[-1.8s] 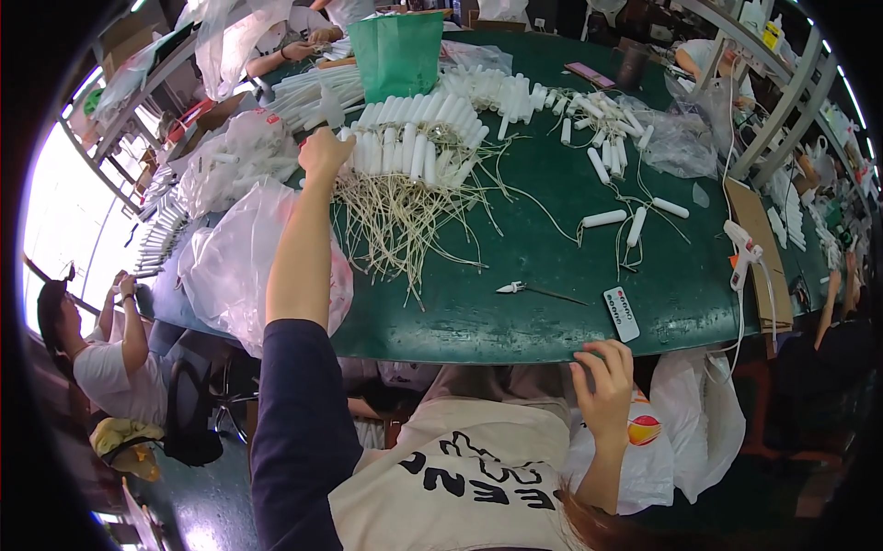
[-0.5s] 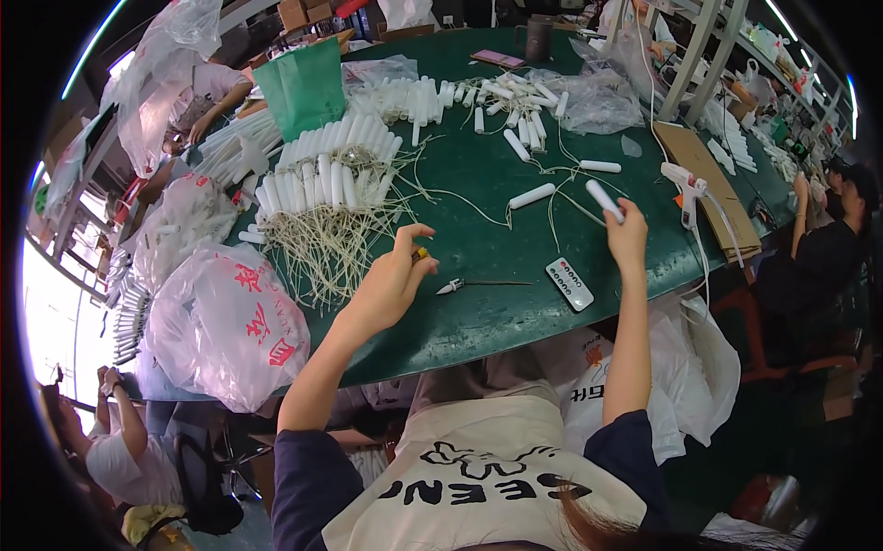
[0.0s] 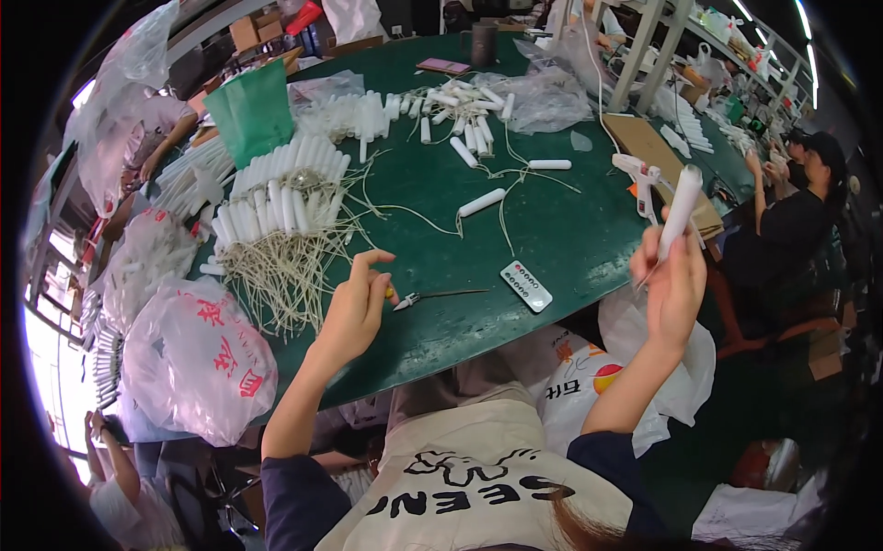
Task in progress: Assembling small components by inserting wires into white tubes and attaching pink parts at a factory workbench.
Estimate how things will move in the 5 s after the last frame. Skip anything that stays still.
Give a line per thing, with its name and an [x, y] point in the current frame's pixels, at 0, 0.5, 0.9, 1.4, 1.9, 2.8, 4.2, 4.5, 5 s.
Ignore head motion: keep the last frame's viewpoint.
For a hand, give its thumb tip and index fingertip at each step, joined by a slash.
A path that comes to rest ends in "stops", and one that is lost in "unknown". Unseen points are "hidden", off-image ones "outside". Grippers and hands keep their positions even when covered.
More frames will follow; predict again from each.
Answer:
thin metal rod with white flame tip: [435, 295] [435, 295] [435, 295] [435, 295] [435, 295] hidden hidden [454, 326] [456, 361]
small yellow screwdriver: [390, 292] [416, 304] [449, 320] [454, 329] [447, 297] [457, 333] hidden hidden hidden
white candle tube with wire: [680, 209] [582, 360] [489, 348] [484, 352] [476, 347] [483, 348] [489, 344] [501, 336] [493, 355]
left hand: [384, 276]/[388, 258] [410, 283]/[417, 266] [443, 290]/[448, 272] [470, 323]/[470, 289] [470, 324]/[469, 278] [453, 321]/[488, 290] [454, 291]/[447, 284] [474, 314]/[475, 310] [481, 345]/[498, 352]
right hand: [682, 235]/[662, 208] [601, 379]/[570, 364] [511, 363]/[497, 344] [493, 365]/[483, 345] [490, 365]/[480, 346] [493, 364]/[486, 346] [501, 357]/[498, 339] [511, 352]/[507, 334] [504, 365]/[499, 347]

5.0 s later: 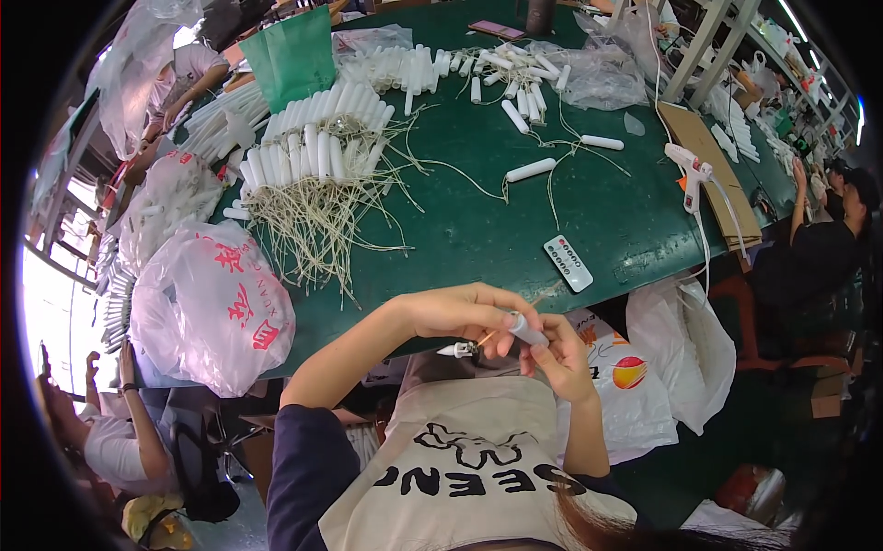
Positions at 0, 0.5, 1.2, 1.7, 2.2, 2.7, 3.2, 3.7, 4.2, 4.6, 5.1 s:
white remote control: [568, 263] [565, 257] [594, 293] [570, 346] [567, 346] [566, 343] [561, 351] [582, 233] stops
thin metal rod with white flame tip: [490, 335] [487, 372] [471, 355] [441, 384] [451, 412] [461, 420] [463, 419] [455, 416] [472, 380] [489, 353] [480, 313]
white candle tube with wire: [528, 332] [506, 364] [492, 353] [462, 385] [460, 408] [470, 414] [472, 416] [480, 405] [488, 369] [531, 346] [580, 321]
left hand: [517, 320]/[531, 328] [500, 370]/[513, 374] [482, 357]/[495, 361] [443, 393]/[459, 397] [458, 415]/[467, 418] [472, 420]/[480, 423] [472, 422]/[480, 424] [479, 411]/[489, 415] [492, 372]/[503, 378] [510, 340]/[527, 333] [478, 245]/[467, 238]
right hand: [533, 343]/[530, 323] [558, 257]/[581, 242] [579, 293]/[589, 278] [569, 332]/[567, 350] [566, 333]/[563, 349] [568, 327]/[565, 347] [562, 336]/[567, 357] [582, 225]/[590, 231] [554, 263]/[563, 247] [533, 364]/[529, 344] [573, 330]/[578, 311]

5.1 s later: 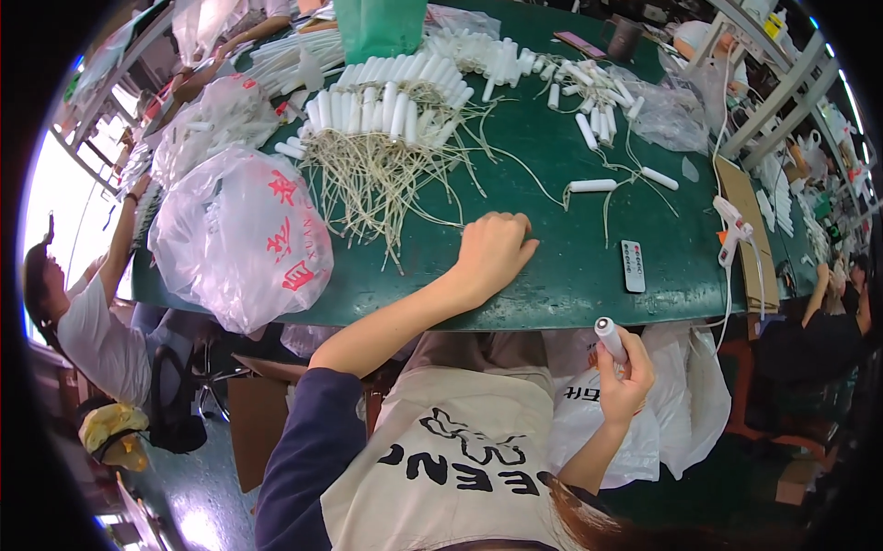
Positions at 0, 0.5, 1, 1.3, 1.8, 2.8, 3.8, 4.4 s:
thin metal rod with white flame tip: [526, 308] [524, 274] [524, 274] [524, 274] [529, 272] [542, 247] stops
white candle tube with wire: [611, 340] [588, 344] [591, 344] [583, 346] [609, 342] [598, 335] [330, 90] [334, 107]
left hand: [533, 244]/[524, 234] [592, 299]/[587, 327] [583, 311]/[565, 342] [583, 304]/[564, 345] [530, 285]/[515, 263] [554, 330]/[562, 301] [338, 97]/[321, 97] [340, 138]/[319, 116]
right hand: [602, 347]/[612, 330] [598, 351]/[597, 331] [602, 354]/[599, 332] [593, 353]/[588, 334] [615, 350]/[625, 332] [582, 352]/[609, 333] [590, 333]/[591, 325] [574, 340]/[577, 335]

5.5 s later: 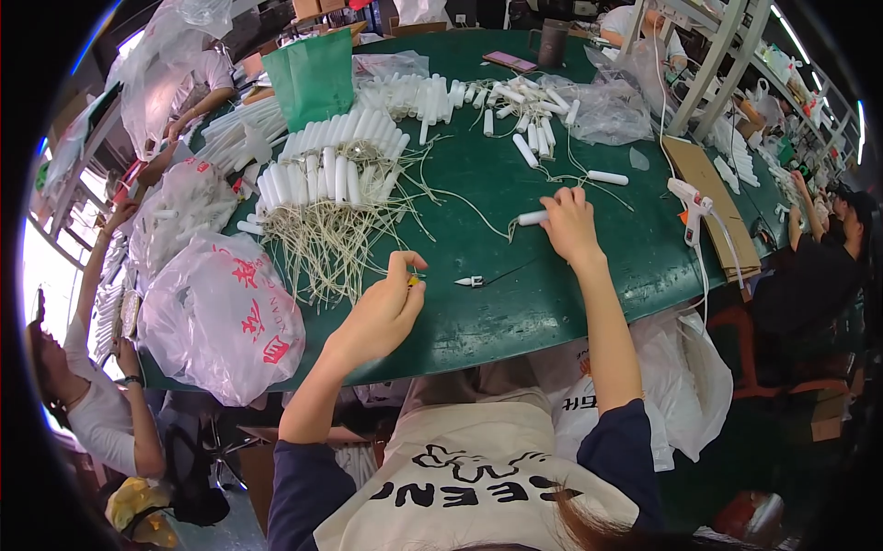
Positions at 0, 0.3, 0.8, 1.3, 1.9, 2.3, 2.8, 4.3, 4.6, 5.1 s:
thin metal rod with white flame tip: [495, 278] [495, 278] [495, 278] [495, 278] [495, 278] [495, 278] hidden [521, 352] [517, 365] [497, 382]
small yellow screwdriver: [413, 280] [410, 284] [432, 297] [490, 333] [486, 329] [483, 327] hidden hidden hidden hidden
white candle tube with wire: [538, 216] [573, 184] [696, 312] [516, 359] [516, 357] [516, 356] [519, 357] [550, 356] [541, 370] [513, 381]
left hand: [419, 286]/[417, 269] [418, 291]/[414, 272] [428, 285]/[432, 290] [484, 299]/[495, 287] [514, 344]/[517, 310] [479, 304]/[494, 282] [522, 310]/[523, 285] [535, 340]/[537, 335] [532, 363]/[545, 367] [501, 383]/[514, 385]
right hand: [545, 218]/[545, 203] [573, 197]/[579, 193] [711, 334]/[699, 298] [502, 374]/[501, 350] [499, 364]/[504, 346] [501, 364]/[508, 342] [503, 365]/[511, 345] [531, 359]/[542, 342] [519, 375]/[550, 353] [594, 276]/[611, 267]

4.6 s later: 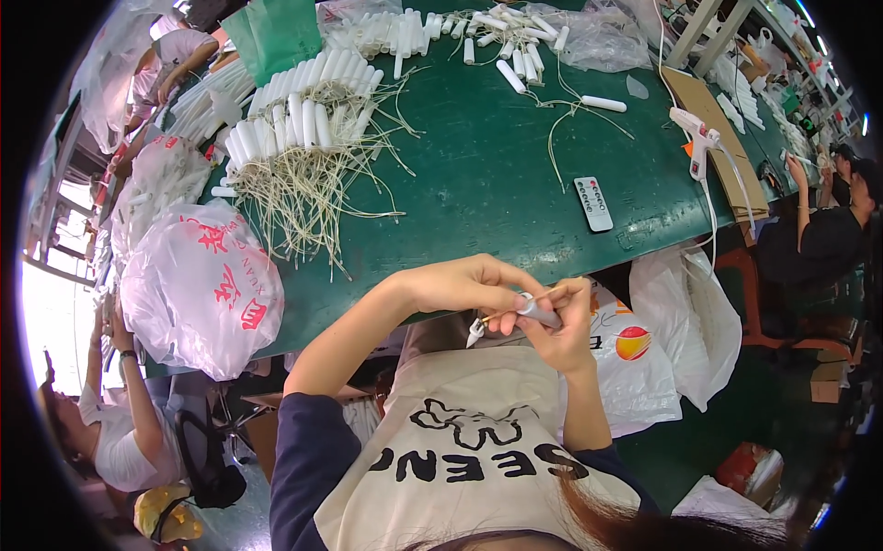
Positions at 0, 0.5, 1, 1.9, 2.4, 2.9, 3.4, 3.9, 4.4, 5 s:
white remote control: [592, 204] [593, 203] [606, 204] [602, 270] [598, 264] [608, 269] [611, 276] [606, 243] [561, 351] [612, 320]
thin metal rod with white flame tip: [510, 309] [490, 328] [485, 322] stops
white candle tube with wire: [539, 313] [508, 326] stops
left hand: [528, 305]/[543, 309] [495, 328]/[510, 330] [490, 324]/[506, 327] [493, 325]/[511, 325] [492, 326]/[506, 328] [498, 325]/[514, 328] stops
right hand: [516, 319]/[548, 293] [593, 207]/[612, 198] [592, 205]/[618, 195] [612, 243]/[598, 273] [601, 244]/[594, 270] [611, 251]/[604, 276] [613, 258]/[611, 283] [617, 217]/[606, 243] [551, 336]/[560, 354] [600, 316]/[602, 328]

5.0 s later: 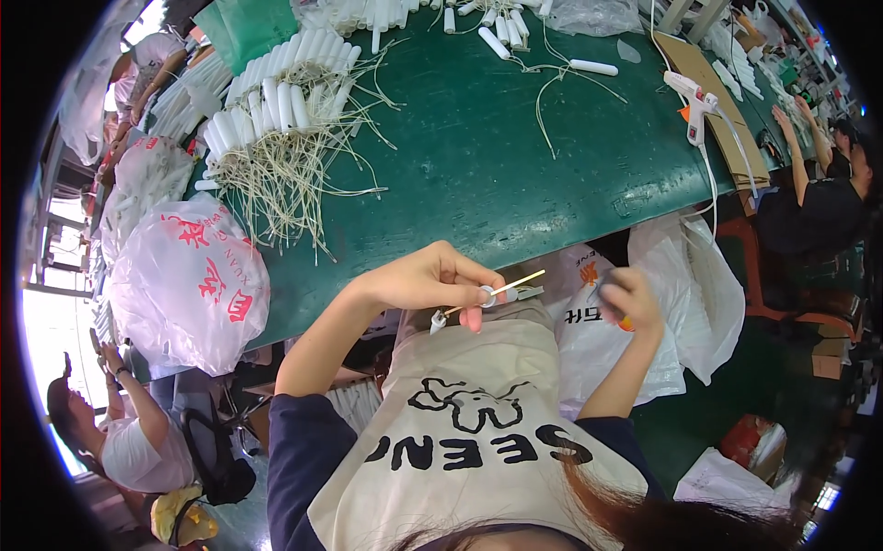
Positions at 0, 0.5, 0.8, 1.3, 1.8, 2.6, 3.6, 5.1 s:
white remote control: [611, 292] [627, 151] [624, 159] stops
thin metal rod with white flame tip: [480, 296] [482, 304] [485, 300] [526, 268] [517, 162] [494, 166] stops
small yellow screwdriver: hidden hidden hidden hidden hidden [526, 243] [347, 211] [388, 263]
white candle tube with wire: [498, 296] [500, 303] [503, 299] [546, 272] [594, 253] [557, 263] [383, 183] hidden
left hand: [486, 299]/[507, 298] [489, 305]/[506, 307] [490, 302]/[507, 306] [529, 263]/[547, 264] [523, 162]/[518, 148] [525, 211]/[536, 254] [380, 213]/[379, 188] [403, 247]/[396, 240]
right hand: [598, 287]/[601, 300] [610, 152]/[637, 142] [613, 149]/[633, 137] [540, 293]/[536, 270] [592, 263]/[596, 246] [578, 266]/[568, 245] [478, 262]/[475, 233] [497, 78]/[505, 63]

